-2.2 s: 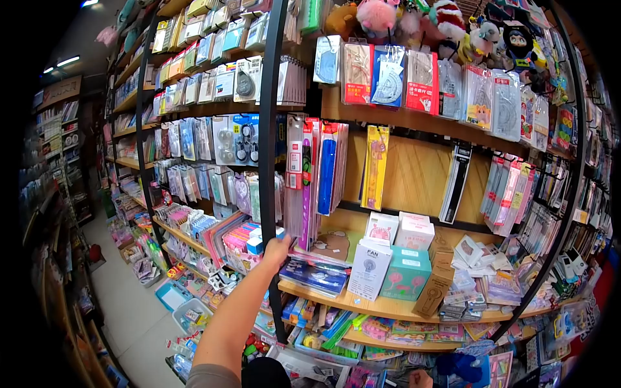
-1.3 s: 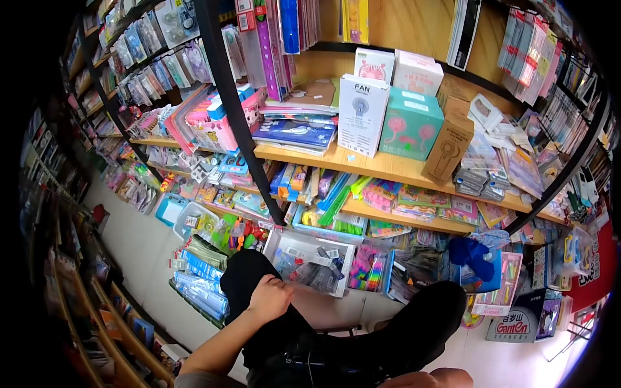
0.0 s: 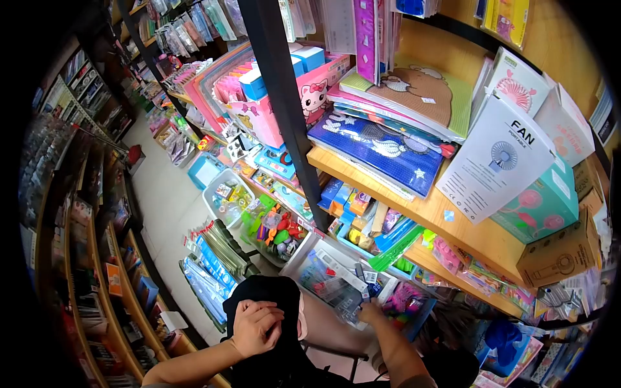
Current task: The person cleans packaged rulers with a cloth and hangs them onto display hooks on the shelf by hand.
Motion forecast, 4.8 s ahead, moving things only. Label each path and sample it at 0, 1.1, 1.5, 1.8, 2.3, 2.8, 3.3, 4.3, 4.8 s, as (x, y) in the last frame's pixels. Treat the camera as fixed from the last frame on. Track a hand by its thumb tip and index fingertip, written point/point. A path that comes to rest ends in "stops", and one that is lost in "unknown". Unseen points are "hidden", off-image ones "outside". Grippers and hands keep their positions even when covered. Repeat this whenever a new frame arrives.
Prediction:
blue cleaning cloth: (503, 339) (503, 339) (503, 334) (504, 330) (374, 372) (410, 366) (420, 371) (399, 362) (380, 367)
narrow steel ruler in labelled sleeve: (365, 286) (392, 351) (395, 349) (390, 349) (417, 325) (426, 373) (425, 373) (431, 378) outside
left hand: (276, 323)/(280, 320) (354, 355)/(355, 344) (355, 367)/(350, 355) (351, 367)/(342, 367) (367, 370)/(382, 371) outside outside outside outside
right hand: (357, 312)/(362, 308) (474, 337)/(482, 330) (502, 355)/(514, 352) (522, 345)/(519, 344) (406, 384)/(406, 377) (425, 378)/(437, 372) (442, 387)/(445, 372) (407, 375)/(410, 365) (389, 374)/(376, 367)

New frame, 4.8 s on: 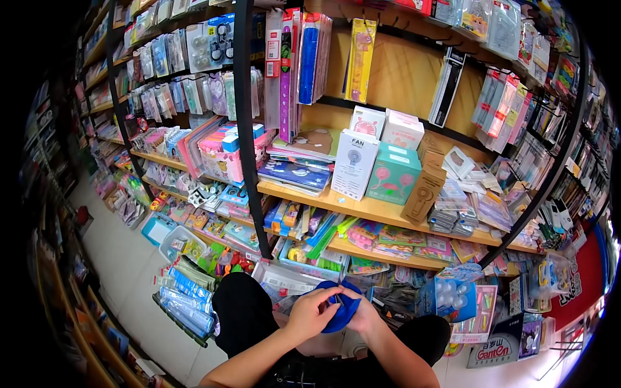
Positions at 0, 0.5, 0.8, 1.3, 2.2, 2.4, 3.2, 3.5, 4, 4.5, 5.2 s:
blue cleaning cloth: (340, 306) (337, 310) (332, 309) (309, 323) (329, 305) (350, 292) (322, 293) (339, 296) (319, 291) (350, 299) (356, 306)
narrow steel ruler in labelled sleeve: (337, 296) (337, 294) (319, 298) (311, 281) (304, 287) (305, 296) (305, 322) (309, 311) (300, 324) (312, 317) (329, 305)
left hand: (336, 308)/(339, 289) (338, 309)/(340, 289) (328, 304)/(330, 286) (259, 263)/(271, 255) (307, 290)/(314, 290) (312, 287)/(321, 285) (313, 293)/(317, 281) (315, 296)/(321, 287) (314, 294)/(319, 282) (322, 302)/(328, 291) (332, 309)/(339, 301)
right hand: (342, 288)/(332, 288) (342, 291)/(329, 290) (330, 296)/(324, 290) (300, 326)/(305, 301) (326, 292)/(331, 276) (344, 280)/(348, 270) (332, 315)/(318, 290) (342, 297)/(343, 279) (322, 311)/(321, 297) (344, 299)/(343, 286) (342, 297)/(344, 284)

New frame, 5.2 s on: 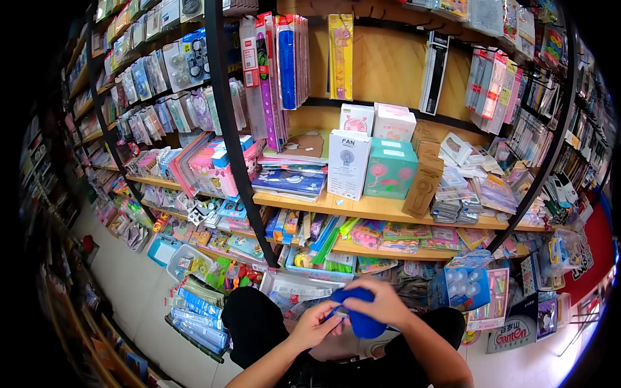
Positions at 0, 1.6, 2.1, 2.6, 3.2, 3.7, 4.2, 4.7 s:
narrow steel ruler in labelled sleeve: (336, 313) hidden hidden (303, 52) (309, 51) (313, 52) (313, 54) (308, 53)

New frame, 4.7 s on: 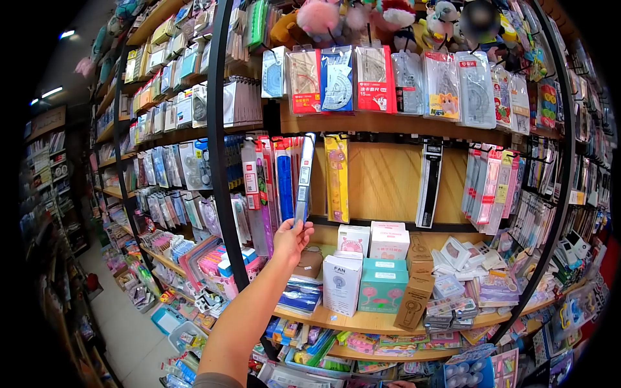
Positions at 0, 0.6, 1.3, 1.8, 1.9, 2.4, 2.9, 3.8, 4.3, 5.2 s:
narrow steel ruler in labelled sleeve: (305, 178) (308, 177) (313, 174) (317, 172) (315, 172) (309, 172) (306, 174) (307, 181) stops
bunch of yellow packaged rulers: (337, 178) (337, 178) (337, 178) (337, 178) (337, 178) (337, 178) (337, 178) (334, 177) (324, 176) (325, 178)

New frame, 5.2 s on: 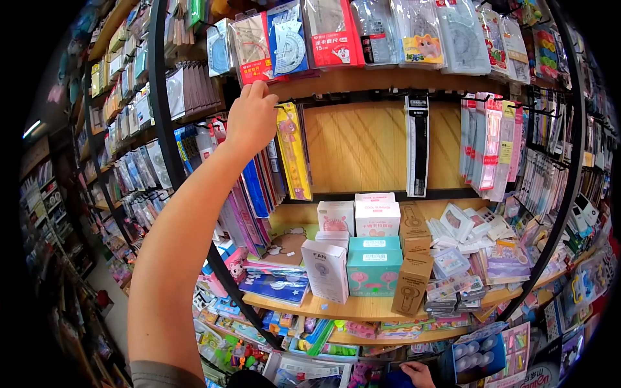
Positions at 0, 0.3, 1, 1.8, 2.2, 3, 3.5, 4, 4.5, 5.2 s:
blue cleaning cloth: (398, 378) (398, 380) outside outside outside outside outside outside (293, 372) outside
ruler in light blue and white package: hidden hidden hidden hidden hidden outside (190, 381) outside outside outside
left hand: (275, 111)/(273, 104) (263, 112)/(266, 104) outside outside outside outside (193, 383)/(192, 379) outside outside outside
right hand: (403, 367)/(401, 367) (401, 370)/(399, 368) (400, 380)/(400, 380) (377, 386)/(383, 378) (375, 380)/(378, 376) (396, 375)/(384, 373) (379, 377)/(368, 377) outside (304, 371)/(305, 369) (350, 373)/(333, 370)

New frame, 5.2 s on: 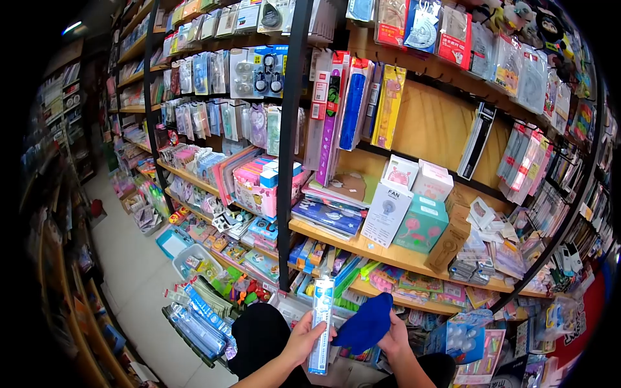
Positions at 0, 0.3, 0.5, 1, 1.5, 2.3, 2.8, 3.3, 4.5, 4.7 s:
blue cleaning cloth: (366, 324) (340, 307) (331, 310) (333, 311) (331, 355) (349, 354) (337, 310) (329, 308) (355, 304) (341, 328)
ruler in light blue and white package: (321, 325) (331, 339) (328, 347) (323, 328) (313, 316) (298, 317) (313, 342) (308, 348) (309, 345) (327, 327)
left hand: (325, 323)/(327, 317) (336, 335)/(336, 324) (327, 329)/(330, 327) (315, 309)/(314, 308) (304, 306)/(304, 303) (280, 289)/(273, 282) (311, 306)/(321, 294) (319, 316)/(328, 318) (319, 311)/(323, 310) (317, 291)/(312, 288)
right hand: (391, 308)/(376, 304) (338, 311)/(347, 302) (331, 310)/(344, 306) (324, 323)/(333, 317) (320, 363)/(332, 341) (352, 352)/(363, 332) (344, 301)/(345, 294) (322, 312)/(331, 302) (371, 288)/(371, 287) (325, 326)/(336, 311)

